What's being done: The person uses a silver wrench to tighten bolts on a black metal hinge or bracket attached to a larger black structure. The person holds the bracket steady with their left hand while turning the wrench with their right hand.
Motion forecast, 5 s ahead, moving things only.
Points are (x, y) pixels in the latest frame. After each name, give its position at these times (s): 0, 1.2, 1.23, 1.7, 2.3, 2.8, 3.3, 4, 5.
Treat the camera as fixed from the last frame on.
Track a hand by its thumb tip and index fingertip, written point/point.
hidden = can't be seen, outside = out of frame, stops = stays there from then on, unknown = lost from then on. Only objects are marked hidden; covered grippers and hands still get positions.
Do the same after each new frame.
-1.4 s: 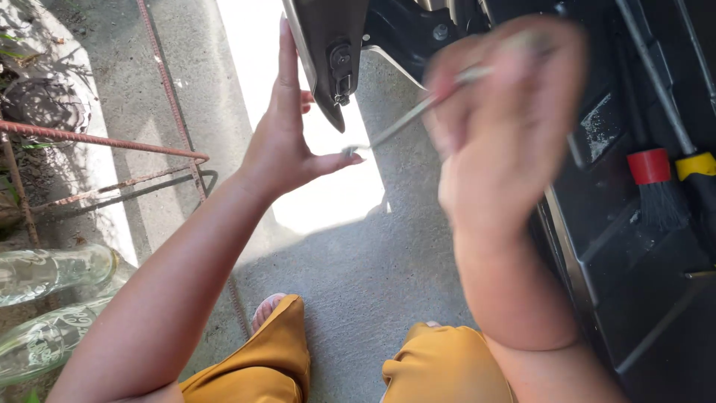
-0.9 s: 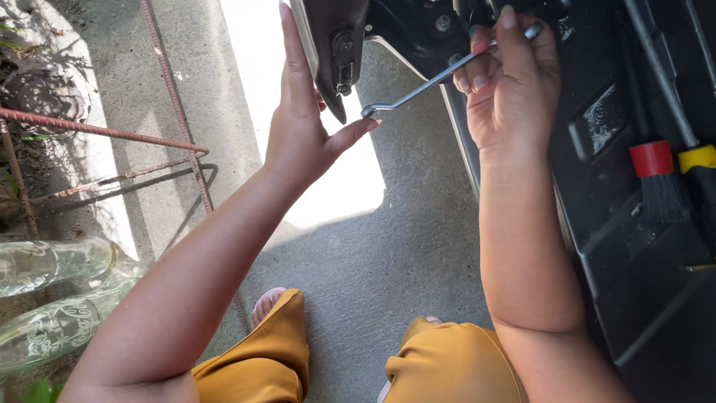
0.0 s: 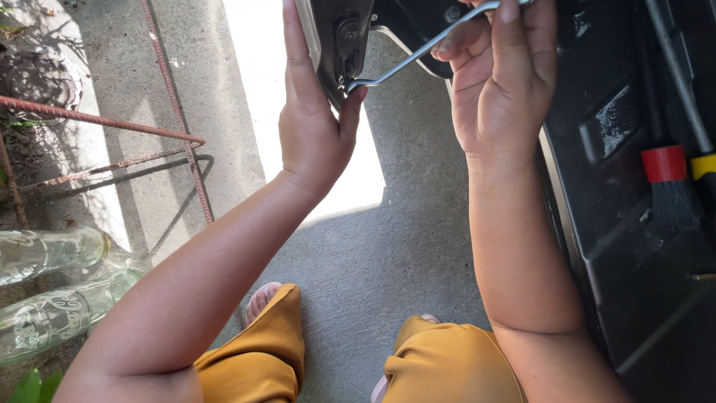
silver offset ring wrench: (436, 41) (270, 162) (278, 159) (469, 59) (432, 71) (440, 64) (445, 57) (304, 122) (283, 148)
left hand: (360, 83)/(283, 18) (374, 115)/(296, 40) (374, 115)/(296, 38) (383, 110)/(305, 31) (369, 106)/(293, 9) (370, 101)/(292, 12) (370, 95)/(296, 7) (375, 97)/(295, 13) (379, 102)/outside
right hand: (505, 2)/outside (205, 207)/(175, 195) (211, 206)/(181, 187) (575, 8)/(551, 25) (509, 28)/(493, 45) (533, 19)/(509, 31) (540, 15)/(522, 19) (247, 169)/(234, 160) (244, 200)/(220, 200)

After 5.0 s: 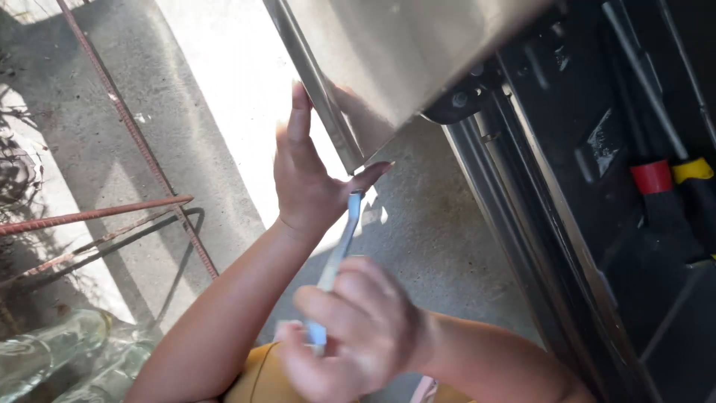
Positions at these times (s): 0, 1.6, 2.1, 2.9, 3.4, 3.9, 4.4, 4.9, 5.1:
silver offset ring wrench: (335, 264) hidden hidden (463, 123) (479, 126) (474, 102) (496, 101) (490, 80) (478, 75)
left hand: (387, 164)/(295, 97) (361, 156)/(296, 104) (366, 164)/(297, 111) (364, 145)/(304, 95) (368, 148)/(303, 97) (363, 149)/(302, 101) stops

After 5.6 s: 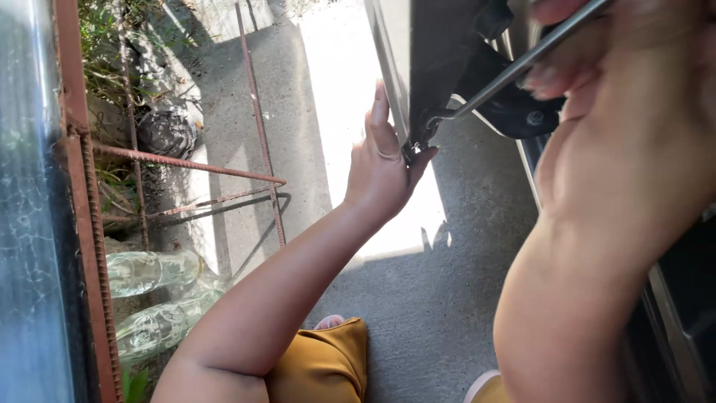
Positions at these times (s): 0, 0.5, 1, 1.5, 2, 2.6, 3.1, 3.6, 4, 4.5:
silver offset ring wrench: (526, 62) (308, 212) (591, 102) (514, 108) (533, 107) (573, 80) (357, 180) (377, 185) (375, 184) (376, 178)
left hand: (433, 149)/(379, 89) (431, 148)/(373, 88) (426, 149)/(372, 94) (427, 153)/(373, 99) (425, 153)/(368, 99) (425, 151)/(369, 96) (428, 147)/(373, 92) (432, 149)/(379, 92) (435, 151)/(377, 92) (430, 148)/(374, 96)
right hand: (611, 15)/(565, 40) (273, 253)/(253, 259) outside/(700, 65) (608, 61)/(580, 78) (634, 72)/(611, 79) (676, 39)/(687, 31) (312, 225)/(294, 228) (332, 226)/(321, 233) (331, 229)/(320, 216) (334, 211)/(330, 212)

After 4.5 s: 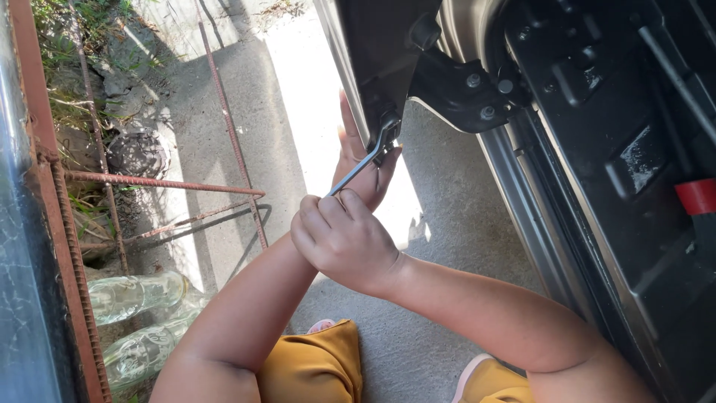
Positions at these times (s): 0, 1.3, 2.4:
silver offset ring wrench: (348, 178) (411, 185) (465, 107)
left hand: (398, 147)/(341, 102) (393, 146)/(337, 105) (394, 147)/(329, 95)
right hand: (311, 212)/(307, 214) (389, 233)/(385, 212) (536, 73)/(520, 84)

